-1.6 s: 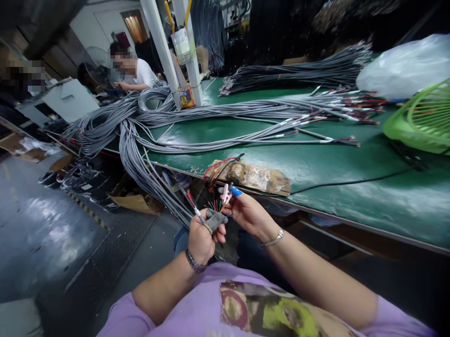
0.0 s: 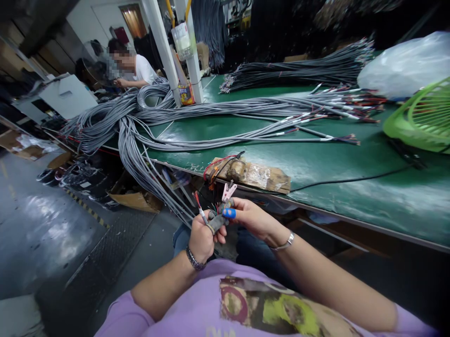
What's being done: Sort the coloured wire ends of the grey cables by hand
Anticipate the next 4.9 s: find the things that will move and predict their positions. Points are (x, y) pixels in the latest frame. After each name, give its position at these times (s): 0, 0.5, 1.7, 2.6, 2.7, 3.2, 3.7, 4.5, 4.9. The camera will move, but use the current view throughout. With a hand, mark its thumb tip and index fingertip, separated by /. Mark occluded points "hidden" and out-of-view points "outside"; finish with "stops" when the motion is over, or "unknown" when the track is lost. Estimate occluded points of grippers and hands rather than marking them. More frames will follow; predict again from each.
grey cable with coloured wire ends: (214, 215) (215, 216) (217, 222) (217, 226) (216, 224) (218, 225) (214, 222) stops
left hand: (224, 214)/(222, 224) (223, 216)/(222, 226) (230, 224)/(225, 231) (231, 229)/(225, 237) (227, 226)/(223, 236) (231, 228)/(226, 237) (224, 224)/(221, 234) (222, 222)/(218, 231) (221, 223)/(219, 232)
right hand: (224, 213)/(223, 212) (231, 209)/(232, 209) (225, 218)/(230, 222) (221, 224)/(224, 226) (224, 222)/(224, 224) (227, 215)/(229, 217) (221, 219)/(225, 221) (221, 221)/(224, 221) (230, 213)/(229, 208)

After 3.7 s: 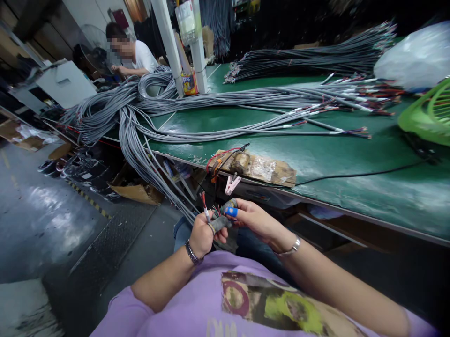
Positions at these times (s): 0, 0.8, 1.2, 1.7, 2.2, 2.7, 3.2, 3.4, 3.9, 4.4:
grey cable with coloured wire ends: (217, 214) (215, 213) (214, 213) (212, 213) (210, 211) (214, 214) (213, 212) (213, 212) (211, 205) (216, 195)
left hand: (227, 217)/(223, 226) (225, 214)/(220, 223) (223, 215)/(221, 224) (221, 214)/(218, 225) (217, 211)/(217, 220) (224, 216)/(220, 225) (222, 213)/(219, 222) (222, 213)/(219, 222) (219, 207)/(220, 213) (226, 194)/(224, 202)
right hand: (224, 211)/(227, 214) (224, 213)/(226, 214) (233, 205)/(232, 200) (224, 213)/(228, 206) (225, 212)/(226, 204) (228, 213)/(231, 204) (232, 205)/(235, 200) (229, 205)/(229, 204) (240, 188)/(236, 195) (238, 173)/(229, 183)

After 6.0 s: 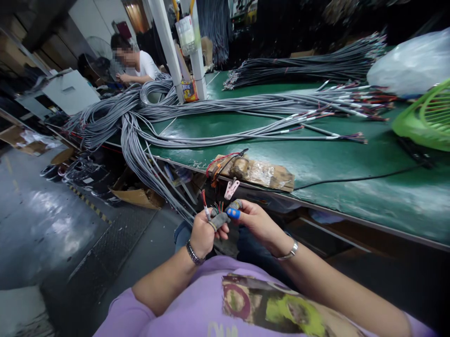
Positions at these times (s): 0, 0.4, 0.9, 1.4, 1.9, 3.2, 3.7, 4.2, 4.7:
grey cable with coloured wire ends: (217, 212) (211, 207) (217, 210) (213, 209) (215, 210) (217, 201) (218, 200) (216, 201) (212, 199)
left hand: (227, 213)/(224, 223) (217, 209)/(219, 215) (226, 213)/(225, 222) (220, 209)/(223, 217) (222, 211)/(224, 218) (226, 203)/(225, 211) (226, 201)/(223, 208) (224, 204)/(221, 210) (220, 199)/(218, 204)
right hand: (228, 212)/(232, 214) (232, 206)/(236, 211) (230, 203)/(232, 209) (229, 207)/(231, 211) (234, 204)/(233, 207) (239, 180)/(229, 190) (237, 181)/(230, 187) (240, 179)/(230, 190) (237, 180)/(228, 191)

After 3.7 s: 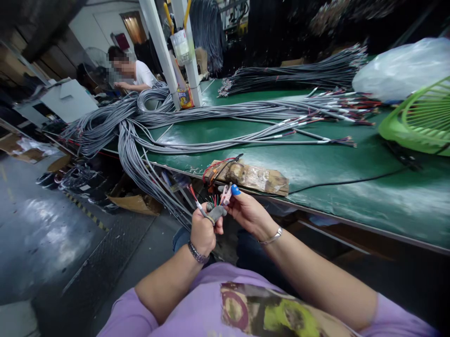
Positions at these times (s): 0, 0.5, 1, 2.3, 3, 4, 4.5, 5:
grey cable with coloured wire ends: (214, 206) (212, 207) (208, 204) (212, 213) (210, 208) (209, 214) (219, 235) (225, 241)
left hand: (222, 206)/(220, 213) (220, 210)/(218, 215) (216, 204)/(215, 210) (218, 215)/(216, 223) (217, 210)/(216, 216) (215, 215)/(219, 219) (227, 239)/(230, 240) (234, 250)/(237, 246)
right hand: (232, 186)/(226, 192) (235, 184)/(226, 195) (232, 185)/(224, 196) (219, 213)/(218, 207) (236, 188)/(229, 198) (239, 192)/(233, 202) (224, 233)/(223, 230) (230, 239)/(231, 237)

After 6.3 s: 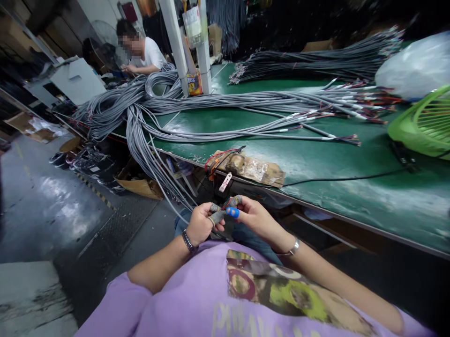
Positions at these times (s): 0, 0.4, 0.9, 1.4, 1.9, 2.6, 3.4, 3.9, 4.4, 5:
grey cable with coloured wire ends: (219, 212) (219, 212) (213, 205) (213, 211) (212, 210) (214, 208) (215, 201) stops
left hand: (228, 213)/(221, 216) (229, 219)/(221, 223) (217, 203)/(217, 207) (219, 210)/(217, 218) (217, 209)/(216, 219) (220, 211)/(217, 220) (217, 200)/(219, 208) stops
right hand: (227, 211)/(229, 208) (220, 213)/(224, 213) (219, 209)/(224, 211) (218, 208)/(220, 208) (223, 210)/(224, 211) (219, 204)/(223, 207) (228, 178)/(225, 187) (232, 170)/(224, 181) (235, 170)/(224, 182) (230, 172)/(223, 182)

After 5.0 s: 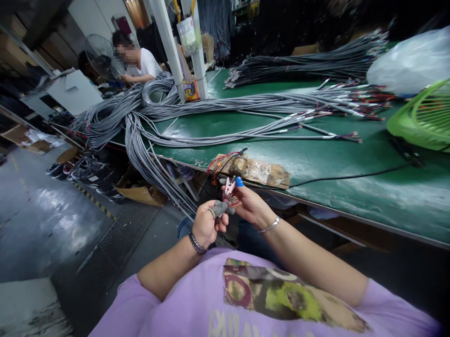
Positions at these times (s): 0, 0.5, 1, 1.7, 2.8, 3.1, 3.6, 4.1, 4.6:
right hand: (234, 176)/(227, 186) (238, 174)/(230, 184) (236, 178)/(229, 185) (236, 187)/(228, 198) (240, 184)/(231, 195) (234, 179)/(224, 188) (235, 177)/(230, 190) (240, 175)/(230, 186) (235, 181)/(230, 189)

